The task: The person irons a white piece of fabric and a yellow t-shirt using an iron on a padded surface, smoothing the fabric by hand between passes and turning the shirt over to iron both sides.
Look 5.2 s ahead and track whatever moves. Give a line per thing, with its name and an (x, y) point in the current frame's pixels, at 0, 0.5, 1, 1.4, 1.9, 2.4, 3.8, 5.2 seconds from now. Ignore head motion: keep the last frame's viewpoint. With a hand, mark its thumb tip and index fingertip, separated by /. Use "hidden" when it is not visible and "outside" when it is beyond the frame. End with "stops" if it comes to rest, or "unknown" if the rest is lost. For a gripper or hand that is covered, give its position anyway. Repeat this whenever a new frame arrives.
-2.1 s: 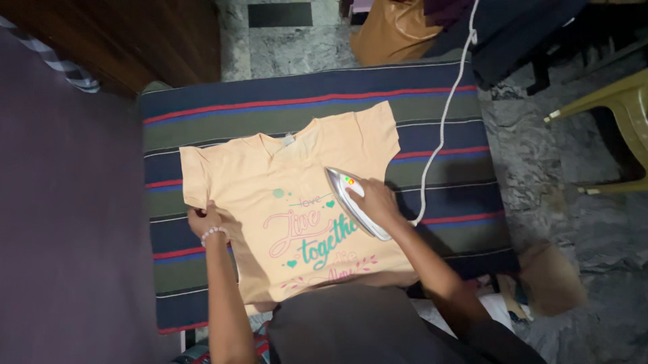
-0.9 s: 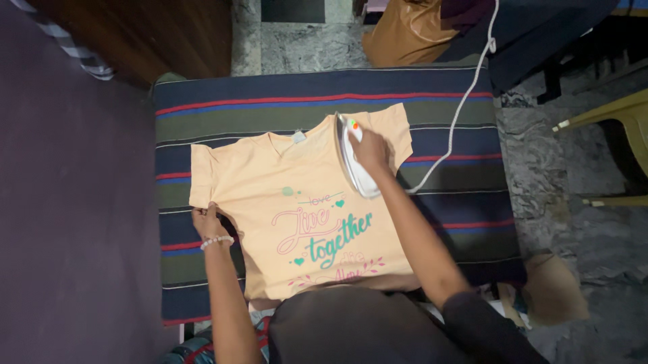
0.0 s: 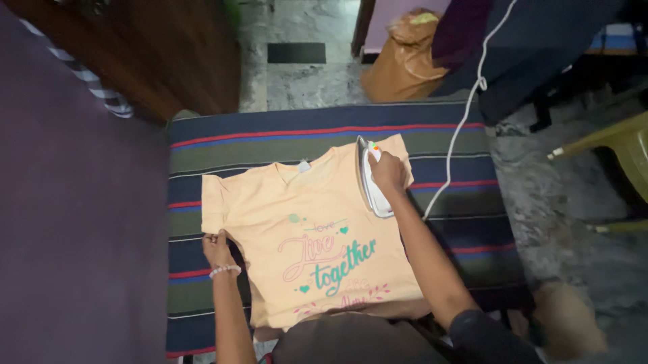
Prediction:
white electric iron: (377, 179) (372, 216) (360, 183) (362, 235) (368, 237) (370, 234) (368, 249) (373, 205)
pale yellow printed t-shirt: (317, 235) (317, 235) (317, 235) (310, 210) (316, 215) (316, 223) (310, 240) (308, 237)
left hand: (224, 228)/(219, 227) (219, 228)/(197, 230) (293, 160)/(290, 146) (333, 139)/(326, 126) (341, 144)/(343, 140) (333, 150)/(329, 148) (351, 156)/(354, 150) (304, 243)/(291, 221)
right hand: (372, 157)/(383, 162) (363, 195)/(369, 185) (354, 161)/(361, 154) (359, 227)/(367, 219) (361, 226)/(372, 223) (364, 222)/(375, 224) (363, 239)/(376, 240) (368, 183)/(379, 173)

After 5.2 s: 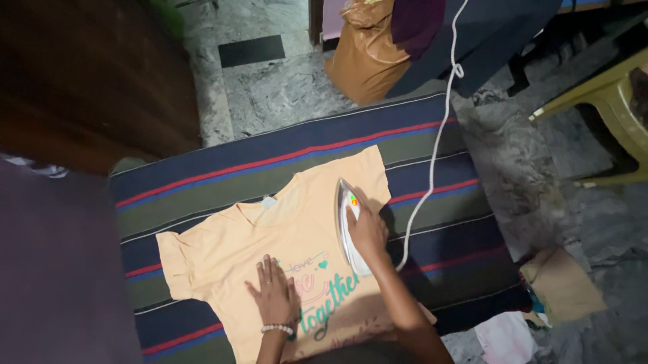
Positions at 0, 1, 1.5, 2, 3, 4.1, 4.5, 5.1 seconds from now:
white electric iron: (355, 229) (387, 211) (399, 184) (418, 227) (439, 229) (452, 187) (452, 187) (442, 189)
pale yellow printed t-shirt: (294, 261) (294, 261) (294, 261) (294, 261) (294, 261) (303, 260) (308, 267) (309, 273)
left hand: (291, 278)/(274, 257) (289, 276)/(261, 260) (294, 282)/(266, 266) (295, 281)/(267, 264) (302, 283)/(274, 268) stops
right hand: (347, 207)/(358, 193) (381, 187)/(393, 194) (393, 159)/(406, 165) (408, 202)/(420, 209) (432, 205)/(443, 208) (384, 198)/(394, 191) (413, 199)/(411, 190) (440, 171)/(453, 169)

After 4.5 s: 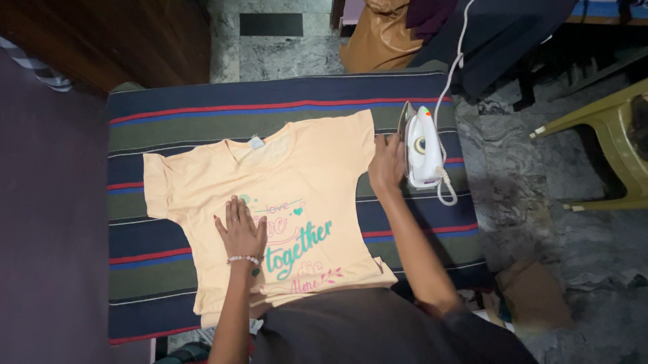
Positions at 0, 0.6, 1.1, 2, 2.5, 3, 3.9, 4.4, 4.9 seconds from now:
white electric iron: (421, 148) (412, 149) (352, 165) (329, 192) (341, 222) (327, 211) (330, 206) (339, 209) (334, 207)
pale yellow printed t-shirt: (273, 210) (274, 216) (274, 216) (274, 216) (274, 216) (269, 221) (267, 227) (261, 235) (258, 238)
left hand: (264, 219)/(240, 201) (264, 218)/(240, 200) (264, 219)/(240, 202) (257, 223)/(236, 206) (210, 259)/(187, 266) (188, 264)/(189, 273) (189, 268)/(187, 278) (178, 279)/(181, 286) (174, 283)/(177, 290)
right hand: (381, 151)/(380, 142) (411, 129)/(425, 131) (344, 147)/(358, 140) (322, 177)/(333, 168) (335, 212)/(345, 202) (320, 198)/(332, 189) (323, 190)/(338, 189) (331, 198)/(343, 192) (326, 192)/(340, 192)

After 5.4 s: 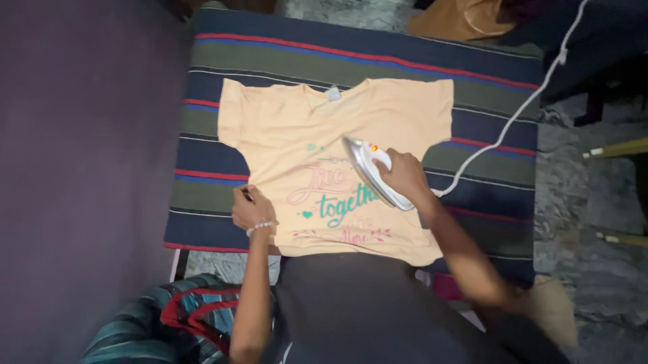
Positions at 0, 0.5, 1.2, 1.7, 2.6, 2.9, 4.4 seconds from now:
white electric iron: (379, 174) (359, 178) (337, 203) (324, 178) (303, 117) (294, 141) (275, 116)
pale yellow printed t-shirt: (336, 170) (333, 176) (338, 178) (339, 177) (341, 164) (344, 167) (348, 164)
left hand: (251, 186)/(248, 189) (246, 110)/(236, 98) (298, 102)/(291, 85) (289, 87)/(283, 79) (224, 83)/(225, 95) (227, 88)/(226, 97) (233, 128)/(230, 131)
right hand: (376, 162)/(386, 160) (356, 168)/(366, 165) (337, 194)/(349, 181) (324, 169)/(338, 167) (298, 100)/(312, 105) (287, 129)/(302, 128) (266, 100)/(282, 104)

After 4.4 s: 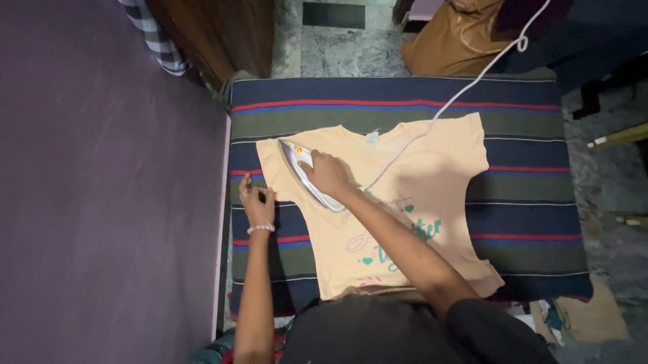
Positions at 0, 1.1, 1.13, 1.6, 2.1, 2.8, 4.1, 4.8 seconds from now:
white electric iron: (311, 176) (294, 163) (293, 163) (315, 186) (293, 178) (325, 205) (513, 256) (529, 255)
left hand: (270, 189)/(267, 193) (281, 193)/(271, 192) (284, 195)/(271, 192) (272, 204)/(267, 214) (255, 235)/(255, 235) (236, 248)/(245, 243) (366, 239)/(342, 214) (352, 226)/(321, 207)
right hand: (301, 164)/(316, 163) (289, 159)/(301, 154) (287, 159)/(299, 153) (312, 181)/(320, 170) (287, 166)/(300, 157) (307, 208)/(308, 191) (467, 238)/(467, 227) (498, 233)/(501, 241)

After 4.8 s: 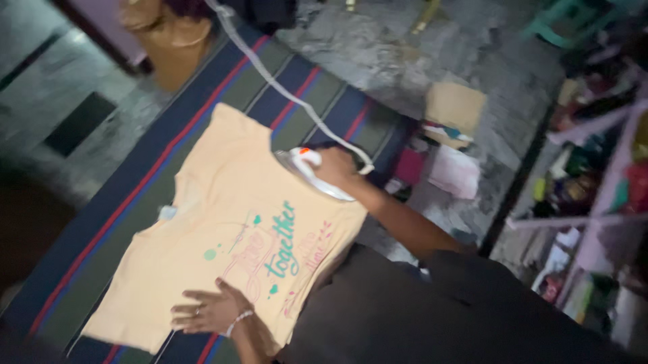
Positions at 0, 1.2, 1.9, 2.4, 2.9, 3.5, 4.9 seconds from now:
white electric iron: (316, 173) (303, 135) stops
pale yellow printed t-shirt: (233, 233) (225, 233) (203, 223) (126, 173) (143, 215) (196, 234) (186, 218)
left hand: (218, 277)/(181, 293) (151, 302)/(126, 335) outside/(10, 363) outside outside (241, 344)/(232, 340) (300, 221)/(288, 202)
right hand: (304, 161)/(316, 159) (243, 123)/(240, 103) (278, 24)/(280, 4) outside (321, 76)/(310, 78) (322, 235)/(316, 231) (296, 126)/(291, 115)

